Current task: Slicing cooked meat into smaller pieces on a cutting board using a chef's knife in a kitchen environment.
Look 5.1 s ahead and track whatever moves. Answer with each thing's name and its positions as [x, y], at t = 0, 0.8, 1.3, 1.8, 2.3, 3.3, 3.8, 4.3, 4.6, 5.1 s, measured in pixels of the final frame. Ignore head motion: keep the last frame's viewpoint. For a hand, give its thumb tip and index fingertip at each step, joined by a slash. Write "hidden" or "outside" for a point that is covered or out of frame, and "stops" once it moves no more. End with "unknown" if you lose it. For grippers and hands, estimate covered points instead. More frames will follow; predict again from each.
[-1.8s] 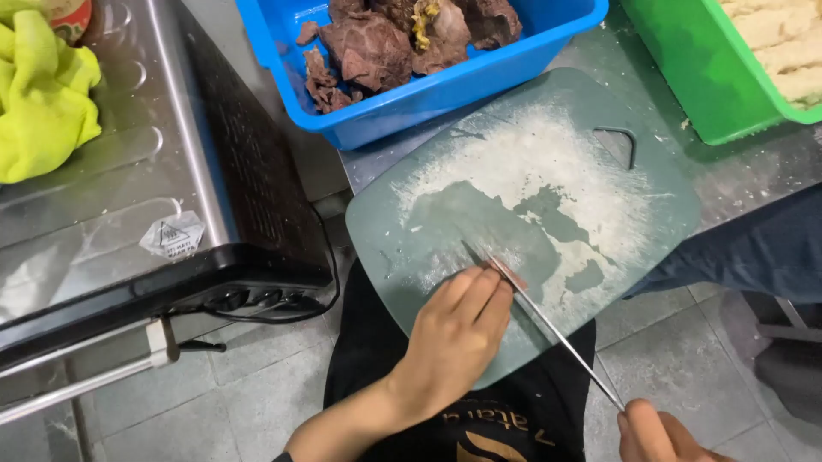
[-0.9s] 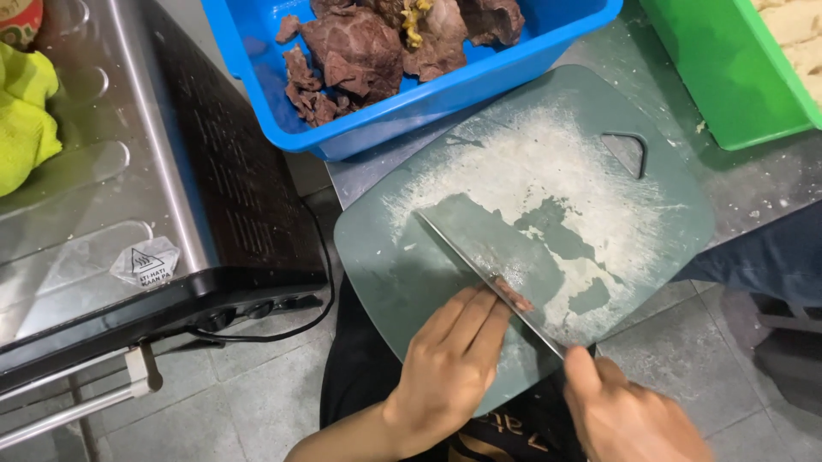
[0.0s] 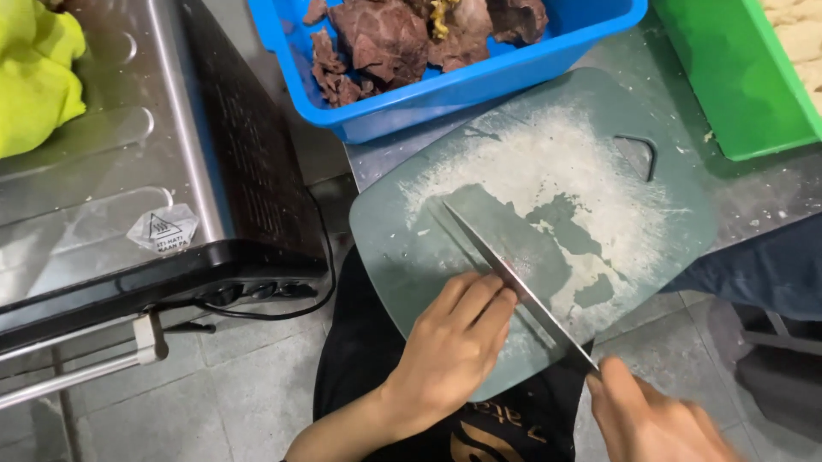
chef's knife: [542, 313] [519, 299] [511, 275] [534, 313] [488, 263] [528, 309] [490, 272] [522, 308] [501, 294] [515, 287]
small cooked meat slices: [505, 276] [501, 272] [507, 274] [508, 263] [502, 259] [507, 263] [505, 264] [510, 274] [513, 269] [509, 266]
left hand: [503, 311]/[513, 295] [502, 304]/[509, 291] [501, 322]/[513, 301] [501, 315]/[506, 303] [496, 304]/[499, 302] [490, 316]/[489, 309] [489, 316]/[486, 309] [487, 319]/[490, 307] [463, 322]/[484, 305] [472, 308]/[477, 297]
right hand: [589, 394]/[617, 405] [574, 384]/[586, 383] [559, 348]/[575, 347] [582, 395]/[612, 409] [538, 340]/[552, 340] [577, 390]/[606, 404] [546, 352]/[556, 354] [570, 387]/[600, 411] [548, 371]/[566, 384] [558, 358]/[563, 339]

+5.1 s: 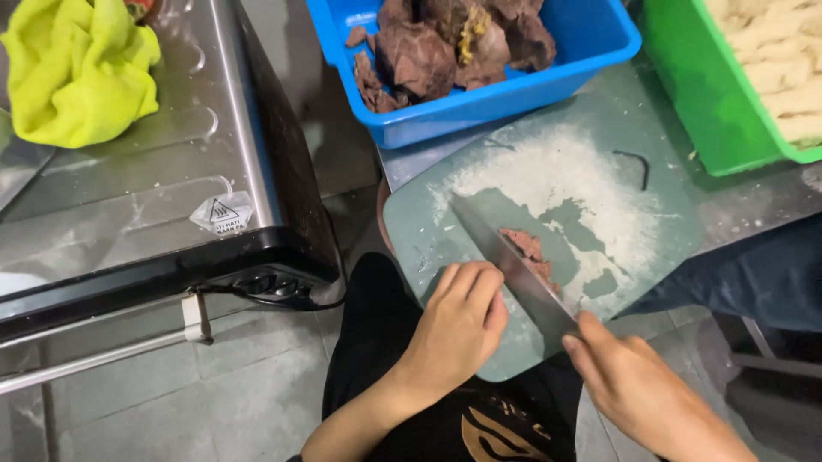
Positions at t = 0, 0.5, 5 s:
chef's knife: [529, 285] [577, 309] hidden
left hand: [497, 294]/[502, 285] [529, 318]/[504, 234] outside
right hand: [570, 348]/[574, 331] [597, 372]/[599, 384] unknown

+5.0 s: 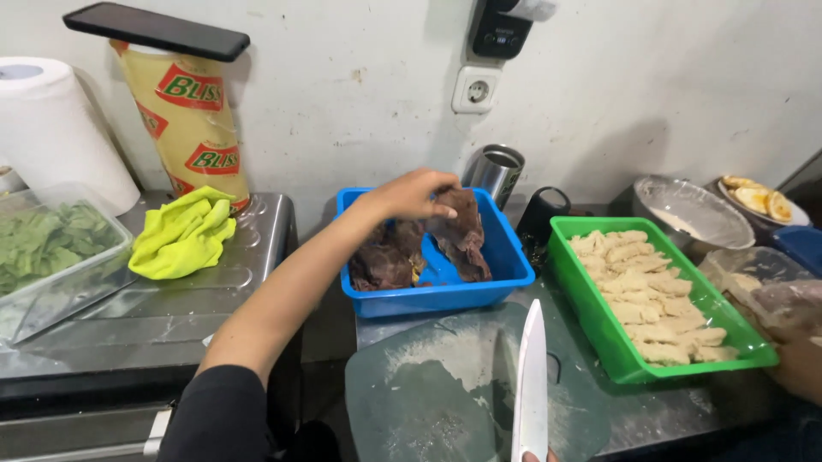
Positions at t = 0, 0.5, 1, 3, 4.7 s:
chef's knife: hidden [549, 400] [529, 436] hidden [515, 461]
large cooked meat slab: [456, 221] [464, 363] [464, 388] [451, 386] hidden
left hand: [452, 218]/[458, 198] [483, 355]/[472, 333] [453, 388]/[453, 370] [425, 413]/[443, 365] [447, 345]/[488, 331]

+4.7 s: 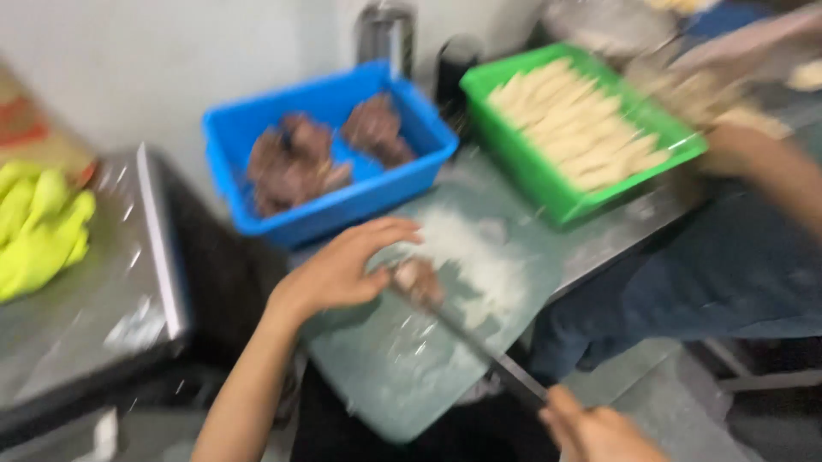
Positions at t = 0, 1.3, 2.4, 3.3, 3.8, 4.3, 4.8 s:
chef's knife: [485, 355] [413, 301] [493, 348] [463, 374] [439, 359] [543, 353] [524, 371]
triangular cooked meat piece: [421, 280] [423, 293] [439, 289] stops
pale cooked meat strip: hidden hidden [384, 346] [385, 361] [386, 369] [383, 294] [371, 303]
left hand: [380, 276]/[419, 248] [416, 340]/[415, 335] [379, 351]/[385, 335] [384, 354]/[378, 357] [370, 378]/[376, 361] [375, 299]/[376, 287] [414, 341]/[427, 319]
right hand: [561, 403]/[556, 407] [461, 350]/[466, 357] [532, 418]/[552, 426] [507, 429]/[523, 414] [471, 398]/[480, 397] [568, 417]/[575, 436] [557, 431]/[576, 450]

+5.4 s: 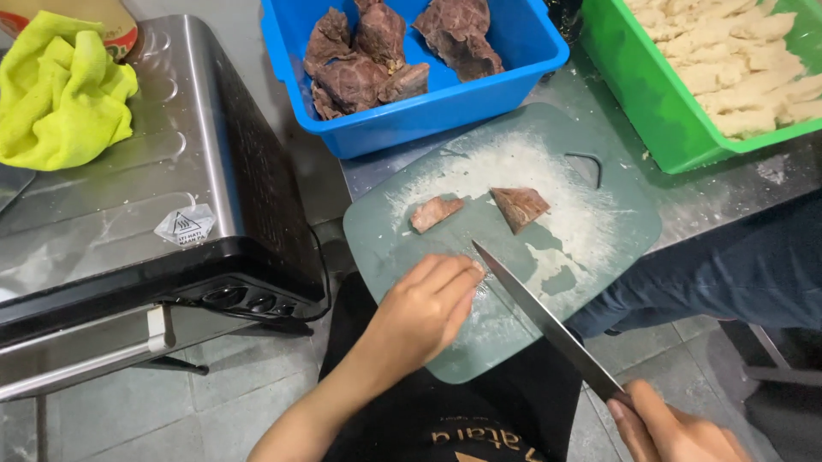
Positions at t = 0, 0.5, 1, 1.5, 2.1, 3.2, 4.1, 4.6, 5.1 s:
chef's knife: [559, 336] [549, 337] [516, 310] [565, 335] [563, 355] [564, 330] [527, 322] [556, 327] [514, 314]
small cooked meat cubes: [478, 268] [478, 268] [478, 267] [484, 274] [491, 282] [489, 264] [494, 269] [502, 269] [505, 272]
left hand: [471, 291]/[481, 274] [469, 291]/[478, 277] [472, 288]/[478, 271] [471, 288]/[476, 275] [476, 292]/[477, 276] [474, 295]/[474, 283] [467, 292]/[466, 287] [469, 296]/[467, 290] [467, 299]/[467, 295]
right hand: [616, 410]/[639, 420] [614, 409]/[633, 421] [563, 400]/[581, 385] [627, 411]/[648, 397] [629, 411]/[639, 418] [626, 400]/[653, 402] [572, 431]/[596, 392] [608, 393]/[632, 388] [561, 375]/[575, 350]

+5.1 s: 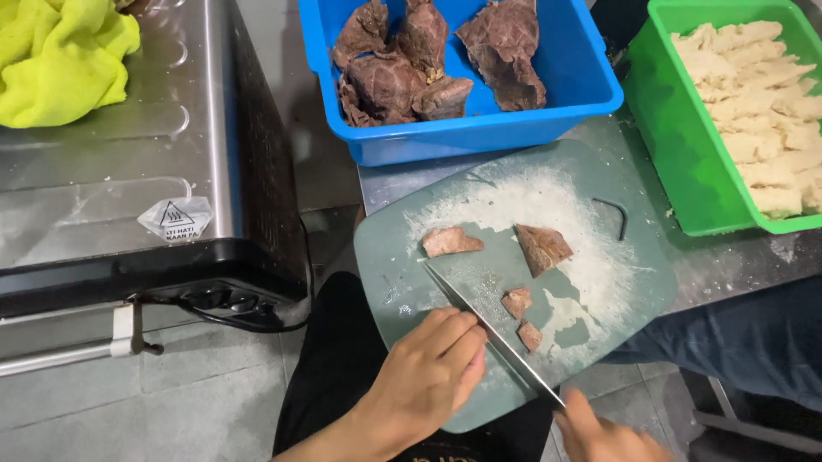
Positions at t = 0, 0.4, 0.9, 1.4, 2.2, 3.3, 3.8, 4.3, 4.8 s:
chef's knife: [511, 353] [492, 324] [520, 350] [461, 309] [520, 357] [603, 336] [549, 382] [550, 334] [666, 301]
pale cooked meat strip: [451, 241] [451, 241] [451, 241] [451, 241] [451, 241] [451, 241] [451, 241] [451, 241] [476, 244]
small cooked meat cubes: [518, 316] [517, 320] [511, 309] [493, 318] [502, 326] [494, 322] [513, 308] [517, 266] [470, 70]
left hand: [478, 344]/[481, 342] [484, 352]/[477, 337] [473, 343]/[474, 332] [463, 350]/[463, 343] [464, 359]/[470, 346] [442, 351]/[452, 347] [539, 373]/[530, 288] [540, 283]/[543, 277] [476, 237]/[508, 185]
right hand: [553, 426]/[570, 400] [538, 399]/[556, 389] [573, 418]/[600, 432] [501, 382]/[517, 350] [578, 425]/[601, 429] [619, 423]/[606, 417] outside/[564, 453] [551, 406]/[533, 394] [651, 376]/[656, 404]

